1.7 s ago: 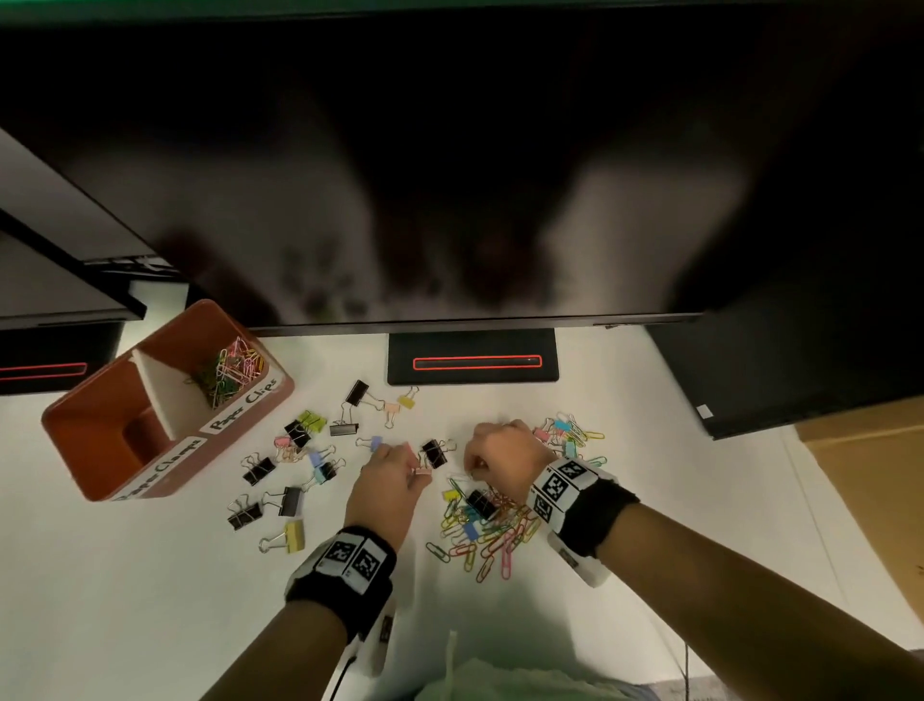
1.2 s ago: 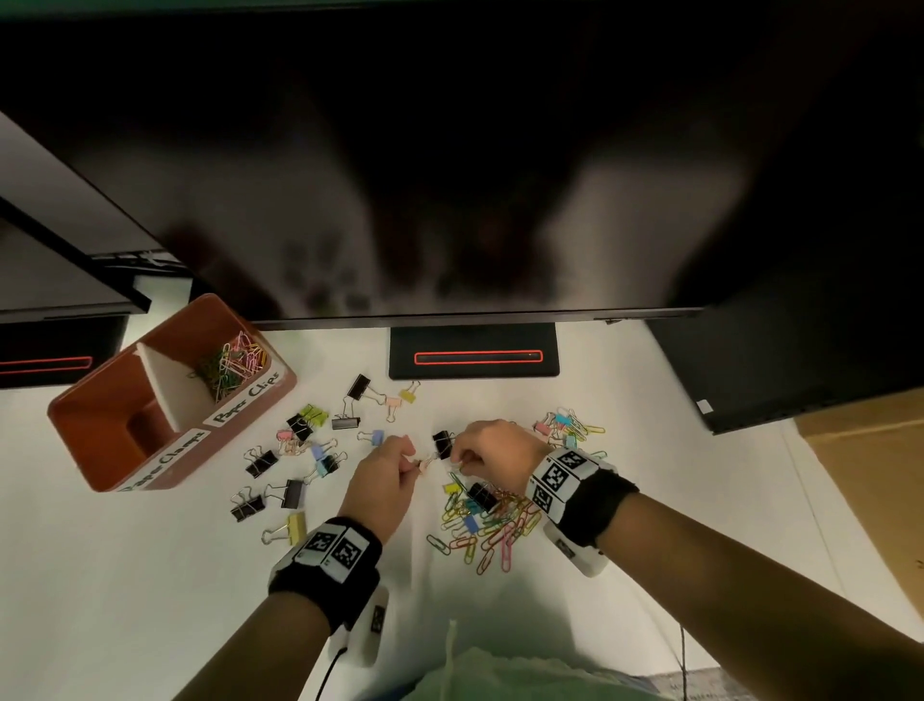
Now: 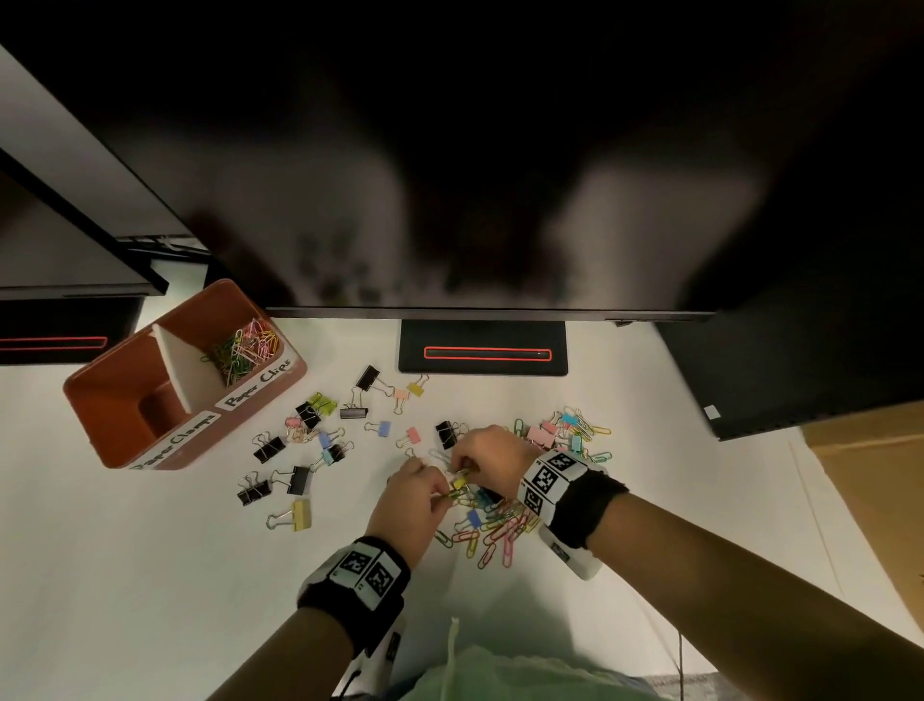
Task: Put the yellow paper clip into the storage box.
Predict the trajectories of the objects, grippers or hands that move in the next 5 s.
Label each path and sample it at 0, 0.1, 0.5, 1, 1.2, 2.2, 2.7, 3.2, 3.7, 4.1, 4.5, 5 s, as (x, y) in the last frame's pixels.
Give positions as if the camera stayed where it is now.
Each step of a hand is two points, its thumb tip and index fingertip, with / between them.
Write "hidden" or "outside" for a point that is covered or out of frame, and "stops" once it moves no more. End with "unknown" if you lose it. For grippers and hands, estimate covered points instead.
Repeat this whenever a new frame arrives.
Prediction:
yellow paper clip: (452, 494) (451, 494) (437, 496) (448, 524) (452, 527) (206, 353) hidden hidden hidden hidden hidden hidden
left hand: (453, 498)/(447, 492) (449, 497)/(445, 494) (431, 502)/(434, 494) (443, 526)/(450, 511) (448, 516)/(445, 511) (223, 363)/(218, 358) (356, 489)/(358, 472) (424, 502)/(423, 503) (458, 529)/(469, 500) (462, 507)/(472, 472) (481, 498)/(483, 471) (475, 484)/(474, 478)
right hand: (469, 471)/(451, 466) (474, 467)/(456, 463) (467, 460)/(455, 456) (465, 462)/(456, 456) (465, 462)/(456, 456) (213, 350)/(214, 320) (421, 423)/(418, 416) (432, 459)/(437, 454) (501, 488)/(485, 469) (514, 514)/(489, 459) (519, 524)/(497, 473) (513, 493)/(509, 481)

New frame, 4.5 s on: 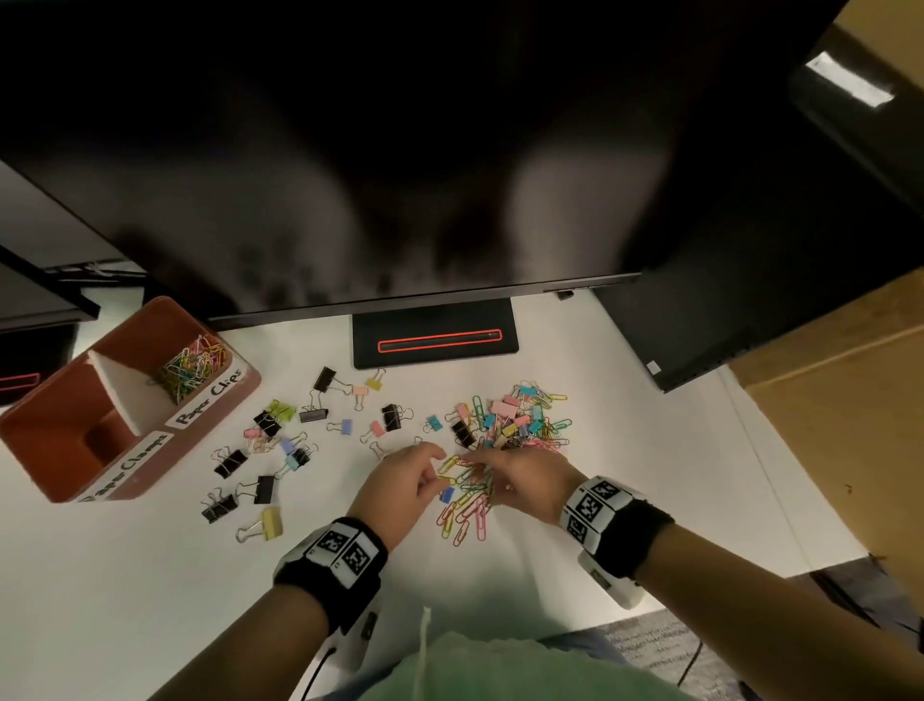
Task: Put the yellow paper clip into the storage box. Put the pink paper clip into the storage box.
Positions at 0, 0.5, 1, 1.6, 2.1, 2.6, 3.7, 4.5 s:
yellow paper clip: (449, 464) (451, 470) (441, 468) (337, 414) hidden hidden hidden hidden
left hand: (448, 478)/(447, 452) (442, 466)/(441, 461) (422, 464)/(427, 465) (319, 429)/(324, 428) (134, 362)/(133, 353) (379, 466)/(371, 460) (426, 484)/(431, 486) (448, 472)/(454, 464)
right hand: (488, 497)/(462, 452) (479, 468)/(474, 458) (481, 451)/(474, 446) (410, 395)/(403, 384) (153, 363)/(145, 340) (456, 459)/(447, 439) (471, 476)/(468, 474) (482, 514)/(473, 504)

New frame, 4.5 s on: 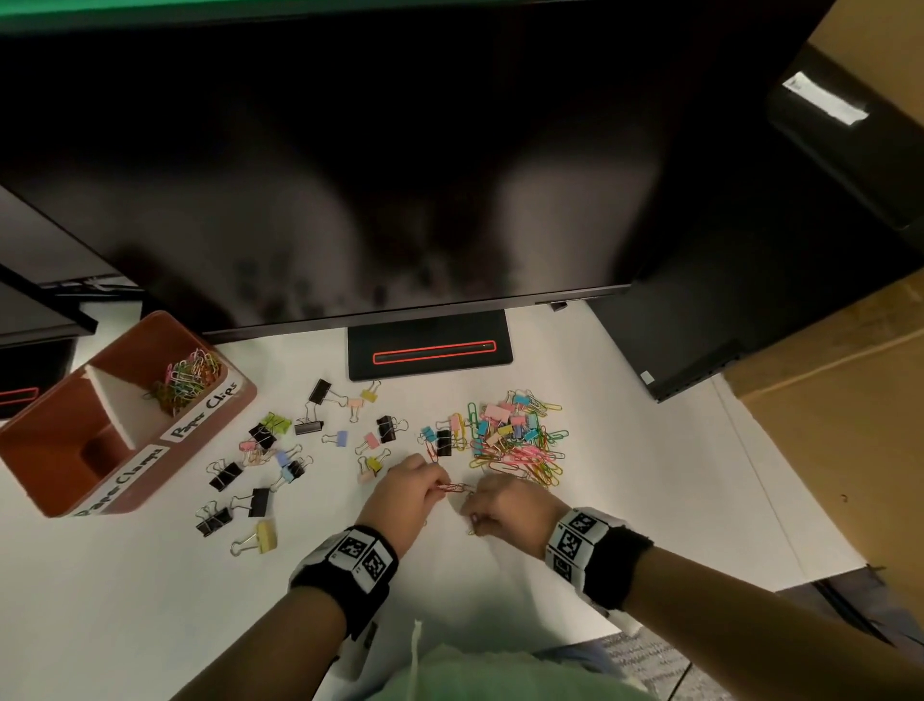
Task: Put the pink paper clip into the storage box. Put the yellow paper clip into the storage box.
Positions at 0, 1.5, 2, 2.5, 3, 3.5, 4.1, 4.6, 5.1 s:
pink paper clip: (450, 489) (398, 484) (135, 396) hidden hidden hidden hidden hidden hidden
left hand: (443, 484)/(448, 476) (387, 489)/(390, 484) (138, 404)/(135, 402) (115, 399)/(131, 374) (421, 454)/(428, 426) (452, 441)/(447, 423) (444, 449)/(429, 435) (418, 452)/(412, 452) (411, 471)/(415, 467)
right hand: (476, 526)/(467, 516) (464, 483)/(459, 487) (304, 430)/(298, 429) (199, 391)/(182, 373) (476, 408)/(461, 393) (487, 419)/(478, 418) (490, 420)/(485, 420) (462, 428)/(454, 428) (461, 432)/(457, 430)

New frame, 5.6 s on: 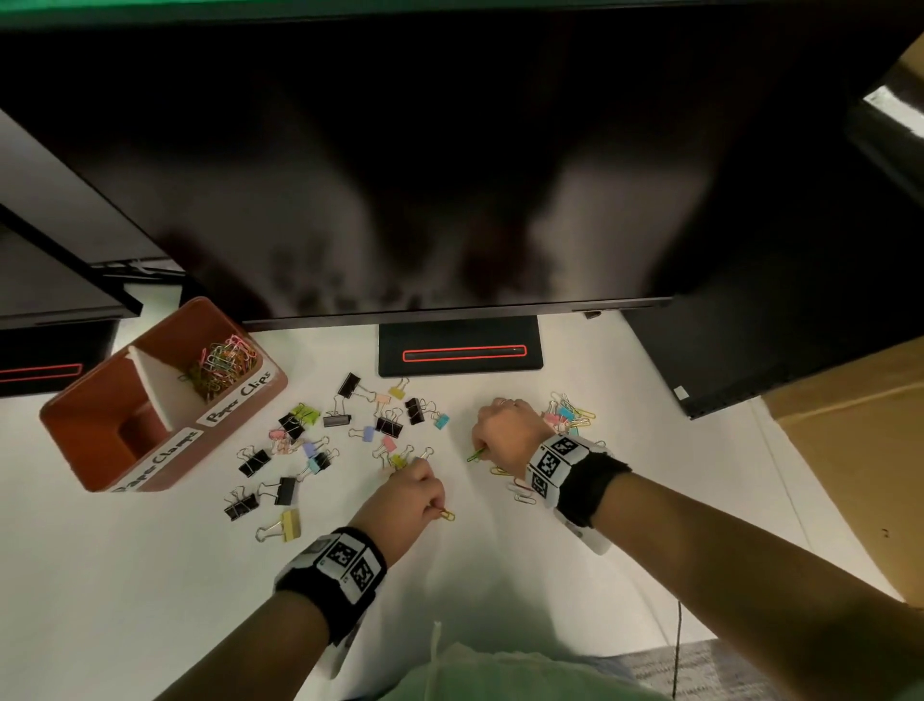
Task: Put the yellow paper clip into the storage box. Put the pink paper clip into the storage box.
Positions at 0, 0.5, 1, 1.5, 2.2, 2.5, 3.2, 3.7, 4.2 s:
pink paper clip: hidden hidden (508, 468) (472, 468) (195, 371) hidden hidden hidden hidden
green paper clip: (475, 455) (526, 459) (520, 481) (504, 483) (241, 367) (188, 351) hidden hidden hidden
left hand: (439, 505)/(437, 509) (470, 495)/(468, 494) (509, 465)/(513, 451) (466, 466)/(463, 466) (193, 378)/(187, 381) (157, 362)/(165, 343) (525, 457)/(534, 420) (524, 455)/(528, 449) (478, 449)/(473, 447)
right hand: (483, 447)/(482, 445) (527, 462)/(517, 451) (521, 489)/(518, 466) (515, 481)/(516, 475) (254, 366)/(256, 356) (189, 357)/(197, 330) (560, 429)/(559, 399) (550, 443)/(540, 421) (552, 400)/(554, 371)

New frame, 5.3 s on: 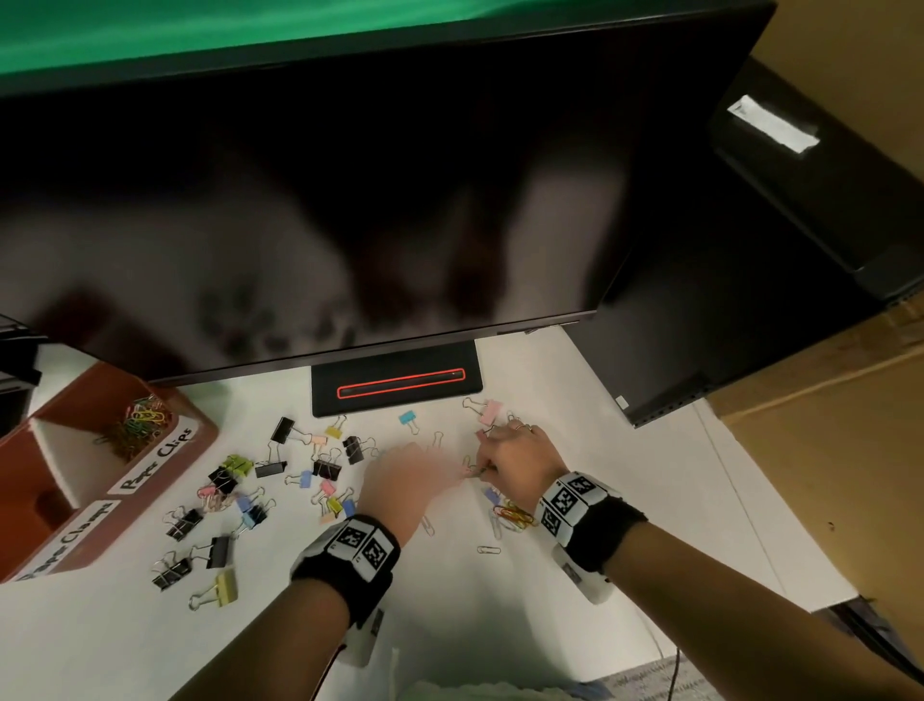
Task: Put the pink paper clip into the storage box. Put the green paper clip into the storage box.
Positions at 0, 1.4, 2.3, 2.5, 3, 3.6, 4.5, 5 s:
green paper clip: hidden hidden (465, 482) (465, 482) (466, 478) (454, 483) (436, 515) (484, 536)
small bunch of colored paper clips: hidden hidden hidden hidden hidden hidden (470, 474) (511, 513)
left hand: (446, 478)/(440, 471) (147, 482)/(153, 459) (431, 496)/(439, 478) (435, 487)/(437, 484) (462, 488)/(458, 477) (443, 479)/(441, 480) (427, 502)/(429, 501) (483, 536)/(484, 526)
right hand: (477, 466)/(474, 458) (169, 449)/(157, 434) (476, 485)/(470, 452) (483, 474)/(477, 451) (490, 472)/(483, 466) (490, 475)/(481, 476) (475, 471)/(470, 468) (516, 510)/(509, 502)

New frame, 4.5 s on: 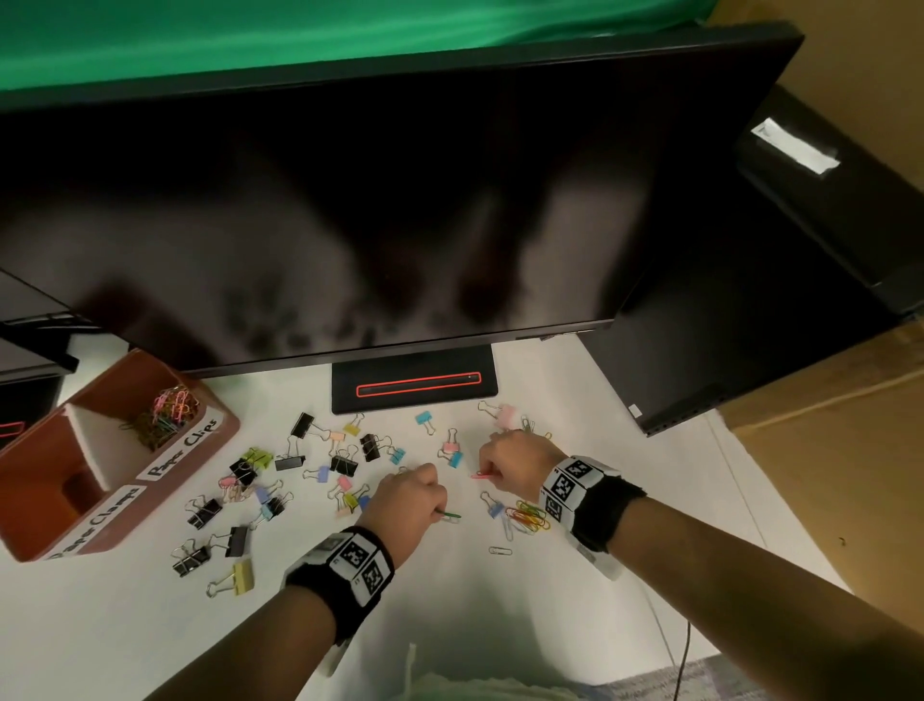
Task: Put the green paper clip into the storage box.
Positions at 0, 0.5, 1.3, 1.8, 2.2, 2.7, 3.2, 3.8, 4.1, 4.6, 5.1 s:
green paper clip: (449, 515) (497, 536) (485, 532) (458, 522) (394, 492) hidden hidden hidden hidden hidden hidden
small bunch of colored paper clips: (484, 476) (524, 515) (515, 513) (507, 508) (434, 464) (126, 410) hidden hidden hidden hidden hidden
left hand: (440, 501)/(442, 500) (496, 535)/(497, 527) (480, 528)/(478, 531) (450, 516)/(455, 516) (382, 503)/(387, 496) (144, 442)/(145, 434) (313, 477)/(325, 465) (527, 514)/(528, 478) (535, 491)/(532, 480) (522, 486)/(517, 480) (520, 499)/(522, 493)
right hand: (489, 472)/(483, 469) (529, 512)/(522, 504) (512, 508)/(524, 504) (512, 502)/(517, 501) (439, 468)/(436, 461) (133, 425)/(146, 410) (390, 455)/(386, 440) (525, 434)/(522, 413) (531, 430)/(526, 420) (581, 480)/(567, 465) (553, 476)/(548, 471)

